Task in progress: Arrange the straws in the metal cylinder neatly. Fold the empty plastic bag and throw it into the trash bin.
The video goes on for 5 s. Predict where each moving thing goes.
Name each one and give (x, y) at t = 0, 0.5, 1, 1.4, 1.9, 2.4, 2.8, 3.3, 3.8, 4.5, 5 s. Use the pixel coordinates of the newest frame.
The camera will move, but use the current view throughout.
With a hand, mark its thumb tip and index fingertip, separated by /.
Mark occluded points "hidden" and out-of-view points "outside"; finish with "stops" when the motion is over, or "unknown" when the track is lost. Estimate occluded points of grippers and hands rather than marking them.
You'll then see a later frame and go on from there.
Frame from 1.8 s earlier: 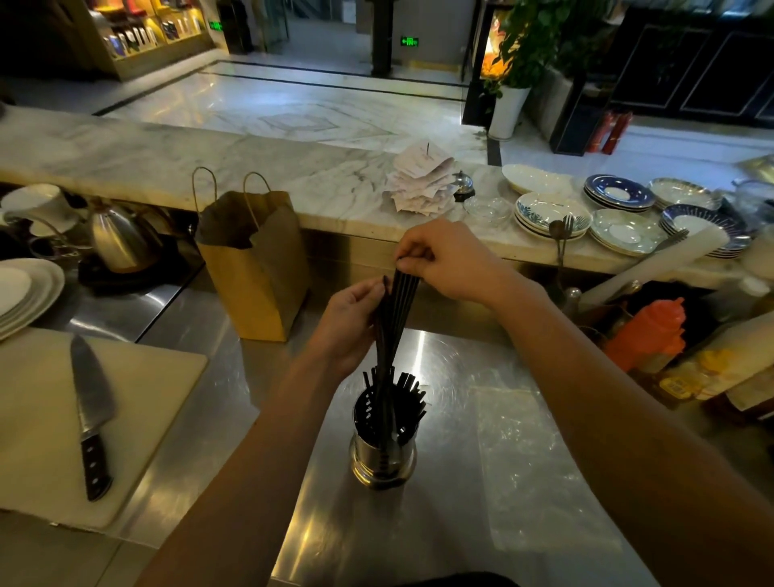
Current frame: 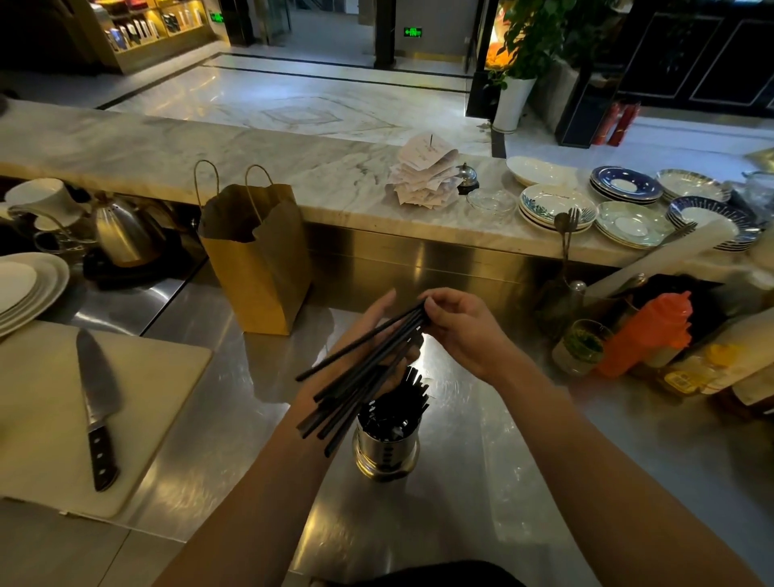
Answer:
bunch of black straws: (365, 369) (372, 360) (381, 350) (408, 336) (417, 332) (390, 382) hidden hidden hidden hidden hidden
clear plastic bag: (522, 478) (522, 478) (522, 478) (522, 478) (522, 478) (522, 478) (522, 478) (522, 478) (522, 478) (522, 478) (642, 449)
right hand: (426, 306)/(415, 303) (419, 312)/(412, 294) (360, 367)/(362, 302) (382, 288)/(383, 322) (419, 252)/(424, 296) (374, 338)/(370, 361) (368, 366)/(380, 333) (390, 376)/(410, 335) (443, 379)/(459, 354) (518, 398)/(515, 373) (577, 441)/(583, 424)

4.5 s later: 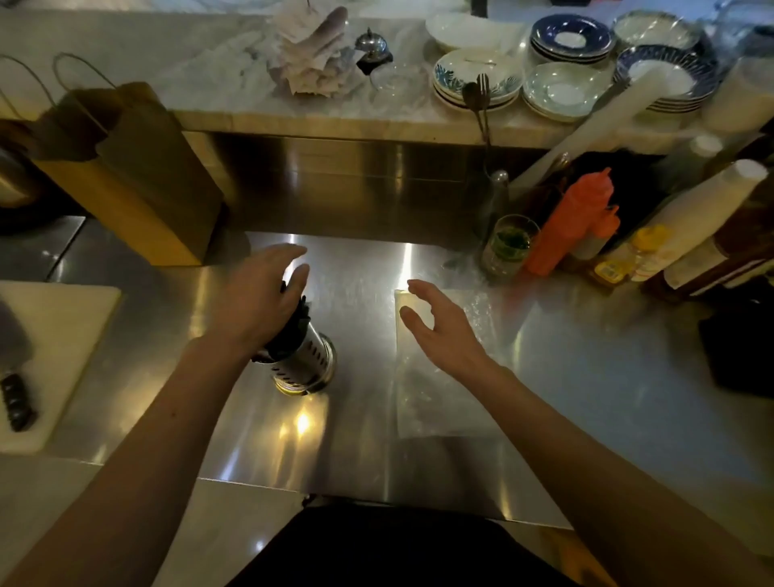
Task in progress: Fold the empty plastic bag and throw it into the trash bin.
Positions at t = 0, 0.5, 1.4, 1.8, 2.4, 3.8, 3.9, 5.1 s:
clear plastic bag: (445, 375) (454, 361) (448, 344) (435, 335) (450, 376) (433, 339) (413, 358) outside
left hand: (310, 268)/(312, 252) (423, 347)/(399, 331) (394, 341)/(397, 332) (369, 320)/(378, 306) (332, 305)/(353, 313) (363, 328)/(384, 293) (342, 324)/(366, 311) outside
right hand: (404, 307)/(410, 281) (489, 342)/(501, 324) (499, 333)/(492, 322) (509, 331)/(505, 308) (541, 314)/(535, 325) (471, 318)/(447, 276) (455, 307)/(435, 281) outside

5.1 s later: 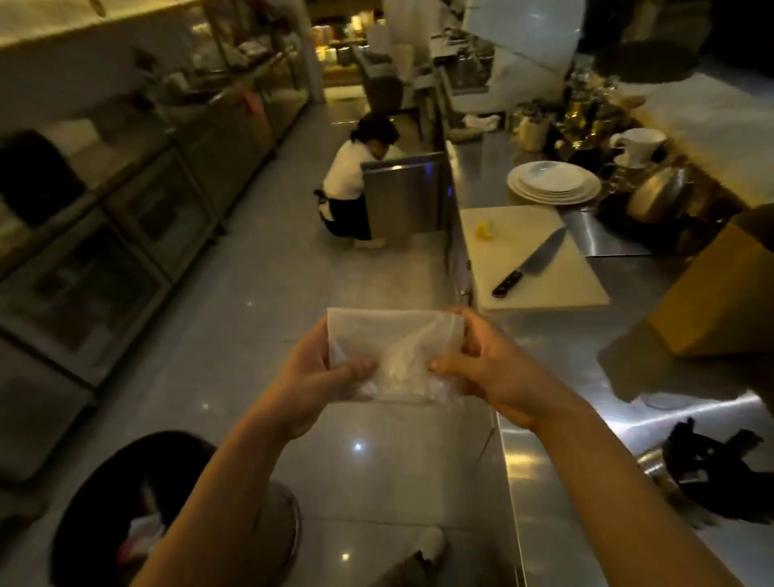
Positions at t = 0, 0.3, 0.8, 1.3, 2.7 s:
clear plastic bag: (395, 355) (279, 439) outside outside (157, 538)
left hand: (375, 365)/(373, 329) (261, 457)/(259, 428) outside outside (142, 559)/(131, 559)
right hand: (431, 365)/(426, 322) (315, 440)/(298, 400) (123, 565)/outside outside/(37, 580) (180, 510)/(184, 503)

